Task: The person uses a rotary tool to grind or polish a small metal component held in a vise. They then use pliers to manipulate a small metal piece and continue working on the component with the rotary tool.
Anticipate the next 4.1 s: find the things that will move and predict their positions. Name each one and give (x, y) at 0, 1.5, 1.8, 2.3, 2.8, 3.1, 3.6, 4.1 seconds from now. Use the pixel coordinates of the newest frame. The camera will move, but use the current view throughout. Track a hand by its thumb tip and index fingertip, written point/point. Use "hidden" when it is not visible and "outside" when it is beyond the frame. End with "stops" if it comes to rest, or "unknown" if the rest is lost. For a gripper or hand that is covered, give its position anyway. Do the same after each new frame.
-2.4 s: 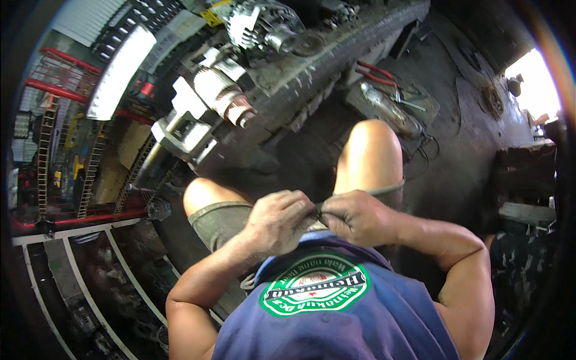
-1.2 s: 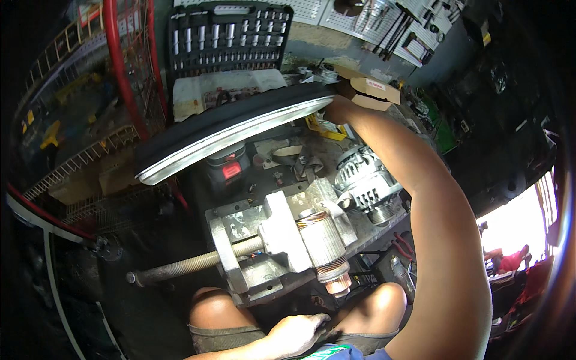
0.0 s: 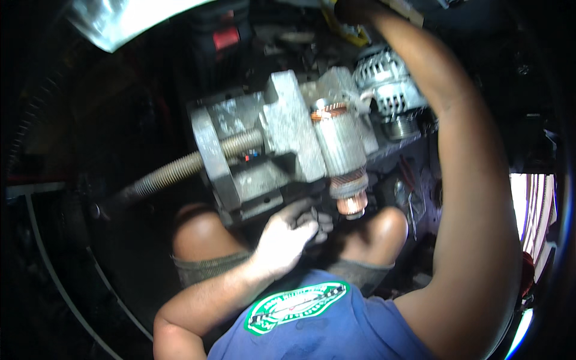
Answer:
small metal collet: hidden (312, 221) (311, 222) (313, 224) (313, 223) (321, 216) (329, 239) (339, 264)
thin metal rotary bit: hidden hidden hidden hidden hidden hidden (358, 249) (353, 270)
left hand: (320, 224)/(317, 204) (313, 224)/(308, 201) (311, 223)/(307, 204) (315, 224)/(308, 206) (315, 224)/(310, 206) (319, 219)/(320, 205) (331, 246)/(337, 236) (340, 268)/(345, 263)
right hand: (343, 26)/(339, 24) (355, 35)/(352, 31) (352, 34)/(348, 29) (351, 34)/(352, 31) (353, 39)/(354, 36) (359, 17)/(356, 6) (365, 250)/(368, 237) (366, 281)/(370, 273)

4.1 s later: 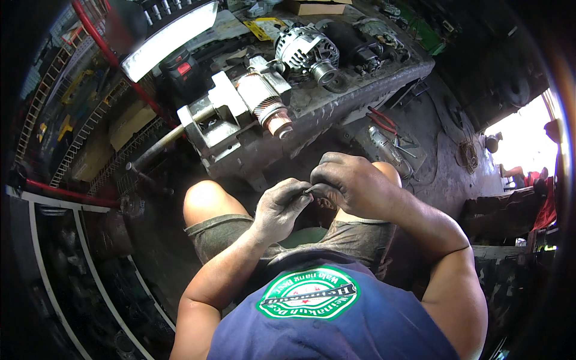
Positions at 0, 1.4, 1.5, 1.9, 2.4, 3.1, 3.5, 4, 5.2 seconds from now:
small metal collet: (304, 193) (205, 94) (202, 75) (210, 75) (215, 71) hidden hidden (282, 136) (290, 153)
thin metal rotary bit: (311, 189) (218, 95) (214, 74) (220, 75) (223, 72) hidden hidden (294, 148) (300, 170)
left hand: (307, 198)/(310, 191) (220, 105)/(227, 99) (216, 90)/(220, 86) (216, 85)/(221, 82) (222, 84)/(223, 84) (228, 93)/(224, 90) (227, 95)/(224, 89) (277, 138)/(289, 131) (291, 156)/(295, 149)
right hand: (320, 193)/(317, 180) (285, 181)/(282, 165) (293, 180)/(290, 166) (318, 180)/(315, 170) (323, 179)/(321, 169) (334, 173)/(332, 163) (397, 139)/(402, 128) (401, 135)/(399, 131) (411, 137)/(415, 133)

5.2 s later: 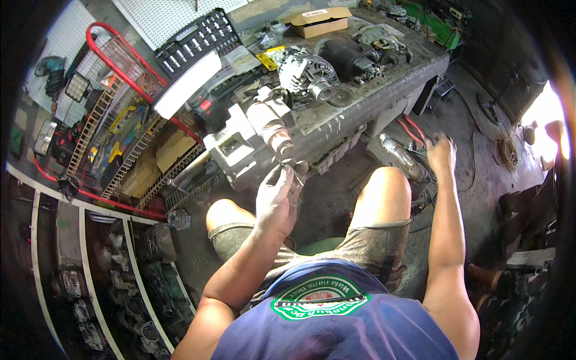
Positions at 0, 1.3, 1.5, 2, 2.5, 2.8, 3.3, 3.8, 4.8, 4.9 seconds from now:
red-handled pliers: (413, 130) (413, 130) (413, 130) (413, 130) (413, 130) (412, 127) (410, 123) (432, 113) (375, 163) (353, 166)
small metal collet: (288, 166) (326, 192) (330, 193) (332, 192) (327, 187) (324, 172) (311, 170) stops
thin metal rotary bit: (298, 179) hidden hidden hidden hidden hidden (310, 186) hidden hidden hidden
small metal nut: hidden (333, 183) (339, 183) (338, 188) (331, 186) (323, 177) (311, 175) stops
left hand: (288, 168)/(292, 162) (328, 199)/(322, 175) (329, 202)/(322, 173) (329, 201)/(325, 190) (326, 190)/(322, 184) (320, 177)/(325, 166) (307, 172)/(316, 166) (311, 173)/(307, 156) (315, 176)/(302, 151) (313, 173)/(302, 149)
right hand: (426, 138)/(430, 134) (335, 189)/(337, 179) (341, 190)/(343, 181) (339, 196)/(341, 189) (338, 190)/(338, 183) (394, 137)/(399, 128) (412, 135)/(418, 130) (436, 122)/(441, 112) (378, 187)/(390, 165) (377, 186)/(389, 163)

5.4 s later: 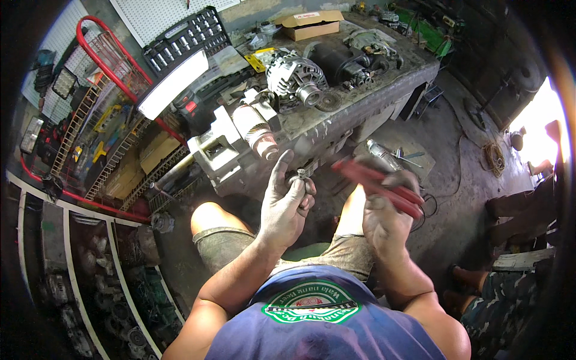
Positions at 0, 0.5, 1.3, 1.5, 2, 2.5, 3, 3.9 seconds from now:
red-handled pliers: (364, 177) (369, 178) (386, 128) (383, 127) (395, 132) stops
small metal collet: (301, 172) (304, 174) (289, 175) (288, 175) (293, 179) (272, 182) hidden hidden
left hand: (300, 180)/(288, 155) (303, 182)/(294, 156) (288, 178)/(286, 167) (286, 178)/(283, 166) (296, 183)/(291, 171) (273, 185)/(269, 177) (281, 192)/(280, 184) (280, 190)/(283, 184)
right hand: (373, 200)/(387, 177) (380, 205)/(393, 187) (389, 129)/(393, 123) (383, 125)/(389, 120) (308, 206)/(314, 203) (308, 199)/(309, 197) (271, 58)/(272, 55) (305, 108)/(308, 100)

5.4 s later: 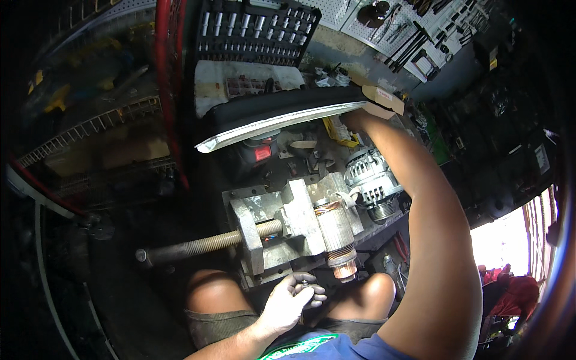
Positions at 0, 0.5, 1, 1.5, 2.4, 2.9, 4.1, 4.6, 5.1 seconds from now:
small metal collet: (305, 283) (297, 283) (323, 314) hidden hidden hidden (323, 326) (322, 323) (316, 319)
thin metal rotary bit: hidden hidden (338, 323) (348, 329) (334, 328) (330, 328) (322, 327) stops
left hand: (311, 287)/(312, 280) (300, 284)/(301, 275) (320, 313)/(322, 306) (329, 319)/(325, 314) (320, 325)/(316, 317) (316, 321)/(314, 316) (325, 331)/(323, 322) (324, 329)/(323, 321) (317, 321)/(313, 312)
right hand: (342, 116)/(343, 116) (374, 262)/(369, 259) (342, 327)/(338, 319) (350, 331)/(349, 325) (338, 332)/(339, 324) (334, 332)/(330, 326) (327, 331)/(323, 330) (324, 332)/(319, 330) (325, 333)/(324, 331)

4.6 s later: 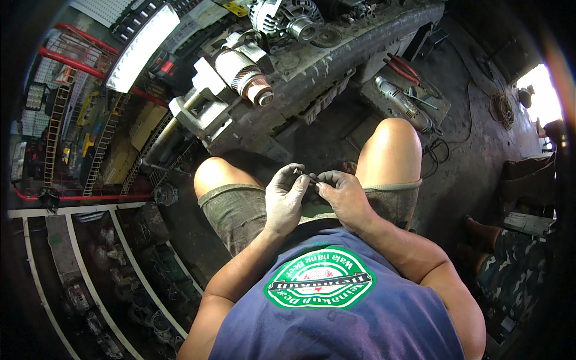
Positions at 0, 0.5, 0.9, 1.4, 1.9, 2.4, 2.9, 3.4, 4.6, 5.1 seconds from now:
small metal collet: (300, 171) (296, 169) (294, 171) (312, 186) (314, 182) (299, 170) (292, 168) (273, 163) (301, 190) (309, 191)
thin metal rotary bit: (313, 180) (309, 177) (308, 178) (317, 188) (318, 183) hidden hidden hidden (308, 190) (316, 191)
left hand: (304, 177)/(302, 169) (295, 169)/(293, 162) (299, 174)/(293, 161) (308, 186)/(309, 181) (309, 183)/(308, 175) (292, 171)/(290, 163) (285, 166)/(284, 159) (265, 164)/(263, 157) (300, 195)/(294, 184) (308, 195)/(303, 184)
right hand: (317, 185)/(313, 184) (314, 185)/(314, 182) (310, 188)/(307, 191) (320, 192)/(319, 190) (321, 186)/(322, 183) (333, 158)/(329, 163) (232, 34)/(234, 32) (275, 84)/(265, 84) (311, 198)/(308, 185) (319, 198)/(318, 188)

